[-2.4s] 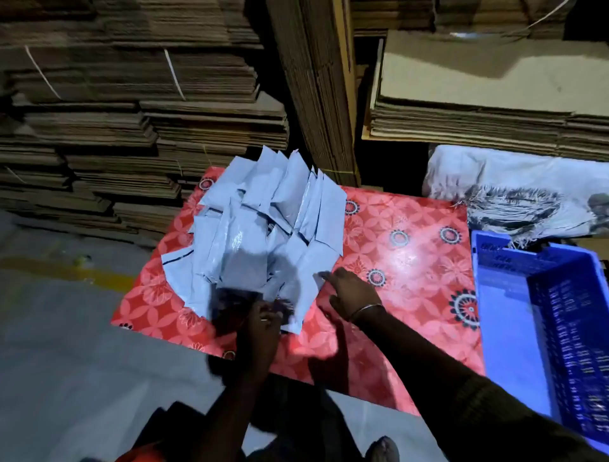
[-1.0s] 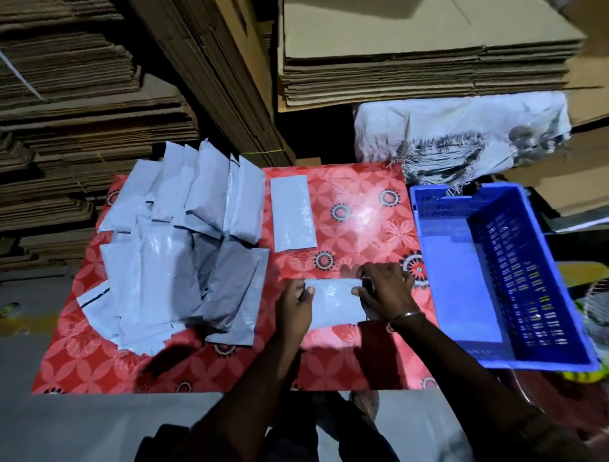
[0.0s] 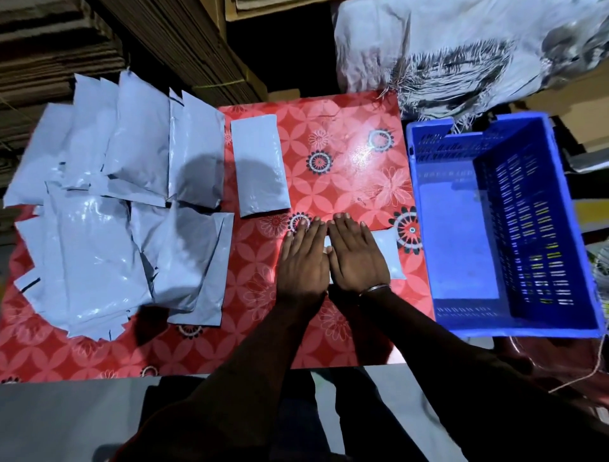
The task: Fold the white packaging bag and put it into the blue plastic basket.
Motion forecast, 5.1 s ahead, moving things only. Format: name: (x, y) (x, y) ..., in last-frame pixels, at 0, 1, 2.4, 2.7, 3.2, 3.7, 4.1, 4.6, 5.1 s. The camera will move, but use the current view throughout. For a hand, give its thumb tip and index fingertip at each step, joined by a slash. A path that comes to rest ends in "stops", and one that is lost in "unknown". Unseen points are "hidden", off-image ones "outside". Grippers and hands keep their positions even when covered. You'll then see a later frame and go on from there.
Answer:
white packaging bag: (344, 259) (341, 258) (344, 246) (354, 251) (350, 246) (348, 241) (348, 239) (353, 247) (367, 253)
left hand: (323, 249)/(321, 224) (318, 246)/(314, 220) (297, 263)/(304, 256) (309, 277)/(318, 267) (331, 233)/(323, 207) (328, 231)/(321, 203) (329, 230)/(321, 203) (327, 241)/(317, 217) (323, 251)/(303, 226)
right hand: (334, 248)/(336, 223) (340, 248)/(348, 219) (374, 257)/(378, 245) (374, 270)/(376, 257) (346, 234)/(349, 207) (347, 231)/(349, 203) (347, 231)/(349, 203) (371, 245)/(380, 214) (397, 253)/(410, 222)

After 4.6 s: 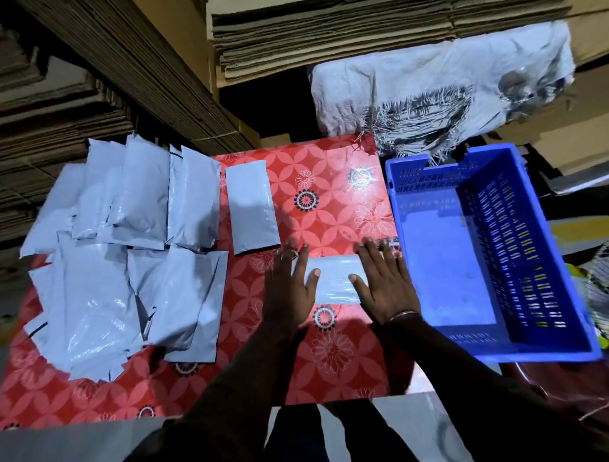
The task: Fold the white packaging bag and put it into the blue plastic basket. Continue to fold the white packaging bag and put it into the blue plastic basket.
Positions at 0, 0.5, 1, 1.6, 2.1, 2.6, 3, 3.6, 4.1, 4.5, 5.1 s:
white packaging bag: (337, 279) (350, 285) (357, 292) (352, 286) (431, 234) (421, 210) (401, 214) (417, 204) (420, 203) hidden hidden
white packaging bag: (252, 207) (252, 207) (252, 207) (252, 207) (252, 207) (252, 207) (252, 207) (252, 207) (252, 207) (252, 207) (306, 230)
left hand: (314, 274)/(305, 251) (310, 284)/(292, 260) (318, 303)/(302, 287) (346, 319)/(326, 300) (418, 296)/(407, 269) (432, 214)/(418, 220) (420, 217)/(414, 225) (410, 222)/(413, 227) (332, 248)/(334, 246) (263, 250)/(253, 229) (253, 275)/(267, 270)
right hand: (356, 276)/(363, 246) (381, 283)/(392, 252) (386, 319)/(378, 304) (348, 297)/(352, 290) (418, 244)/(427, 231) (413, 213)/(415, 212) (401, 217)/(398, 220) (417, 212)/(417, 206) (371, 220)/(358, 210) (289, 249)/(278, 230) (281, 297)/(283, 291)

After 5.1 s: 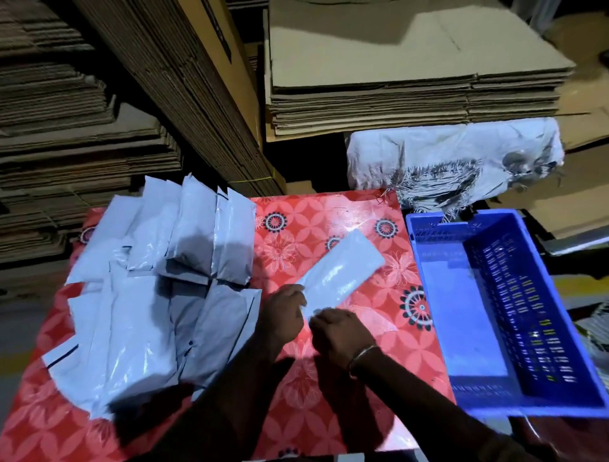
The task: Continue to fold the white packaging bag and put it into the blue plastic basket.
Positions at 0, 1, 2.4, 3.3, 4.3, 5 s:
white packaging bag: (338, 274) (356, 326) (356, 335) (349, 333) (356, 295) (363, 312)
left hand: (291, 315)/(303, 310) (325, 354)/(331, 325) (338, 330)/(334, 302) (335, 336)/(320, 307) (328, 309)/(330, 296) (350, 330)/(350, 319)
right hand: (318, 339)/(319, 333) (354, 370)/(357, 341) (349, 323)/(353, 296) (367, 332)/(384, 300) (404, 302)/(401, 293) (397, 326)/(396, 313)

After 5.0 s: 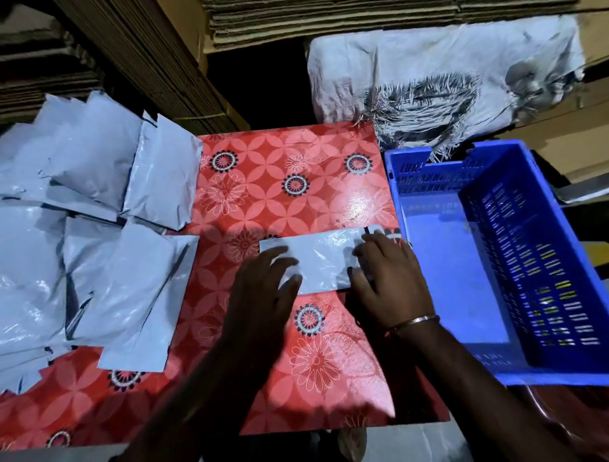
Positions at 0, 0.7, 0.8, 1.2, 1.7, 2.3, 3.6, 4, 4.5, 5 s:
white packaging bag: (322, 261) (331, 264) (332, 265) (332, 267) (319, 265) (317, 270) (379, 248) (459, 226) (422, 224) (399, 233)
left hand: (294, 275)/(296, 262) (300, 244)/(293, 217) (300, 243)/(293, 215) (301, 243)/(293, 214) (290, 253)/(277, 224) (265, 267)/(255, 240) (368, 239)/(363, 226) (463, 226)/(471, 196) (438, 230)/(437, 214) (417, 223)/(407, 218)
right hand: (358, 270)/(358, 256) (317, 241)/(319, 212) (317, 240)/(319, 211) (318, 240)/(320, 210) (338, 249)/(355, 214) (361, 245)/(382, 215) (382, 243)/(387, 229) (476, 219)/(471, 208) (451, 202)/(436, 204) (416, 218)/(407, 221)

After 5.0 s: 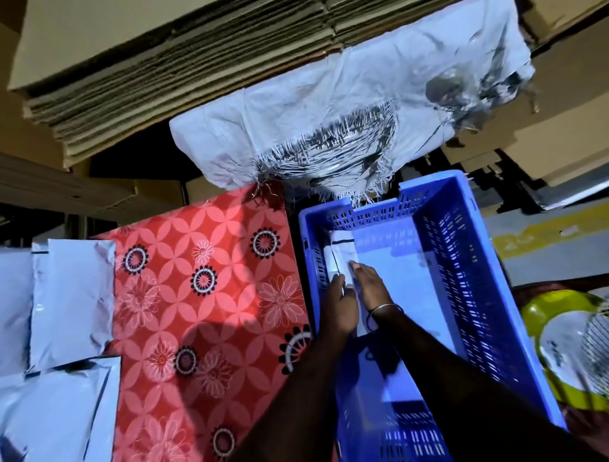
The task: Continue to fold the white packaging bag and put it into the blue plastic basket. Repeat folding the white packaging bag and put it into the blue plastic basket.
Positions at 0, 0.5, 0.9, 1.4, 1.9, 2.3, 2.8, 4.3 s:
white packaging bag: (55, 417) (55, 417) (55, 417) (55, 417) (54, 426) (50, 446) (208, 408) (230, 389)
left hand: (346, 289)/(341, 276) (354, 287)/(348, 275) (292, 373)/(297, 362) outside outside outside (153, 448)/(167, 449) (206, 406)/(204, 363)
right hand: (354, 270)/(350, 267) (367, 285)/(366, 275) (309, 308)/(299, 316) (126, 453)/(125, 447) (62, 407)/(72, 374) (55, 439)/(68, 401) (249, 411)/(266, 377) (236, 379)/(230, 345)

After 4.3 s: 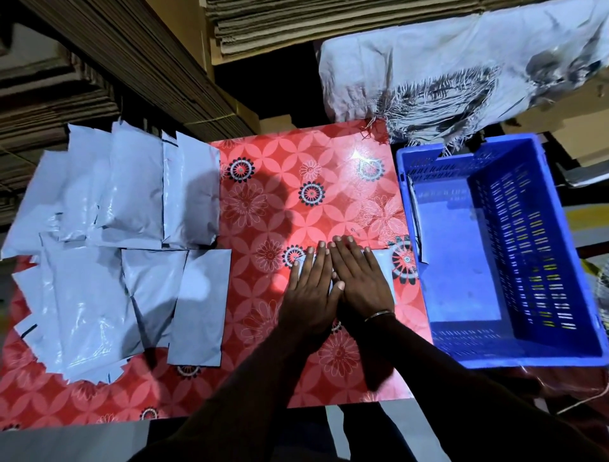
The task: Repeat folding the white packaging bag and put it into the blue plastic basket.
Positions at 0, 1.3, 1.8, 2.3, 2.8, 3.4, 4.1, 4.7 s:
left hand: (334, 282)/(327, 253) (319, 295)/(308, 260) (304, 291)/(311, 281) (330, 267)/(323, 241) (328, 263)/(317, 236) (328, 263)/(317, 236) (301, 287)/(293, 255) (325, 286)/(322, 258)
right hand: (339, 276)/(338, 247) (373, 290)/(367, 254) (371, 282)/(374, 277) (346, 257)/(345, 233) (342, 258)/(342, 232) (342, 258)/(342, 232) (374, 258)/(377, 232) (351, 306)/(358, 290)

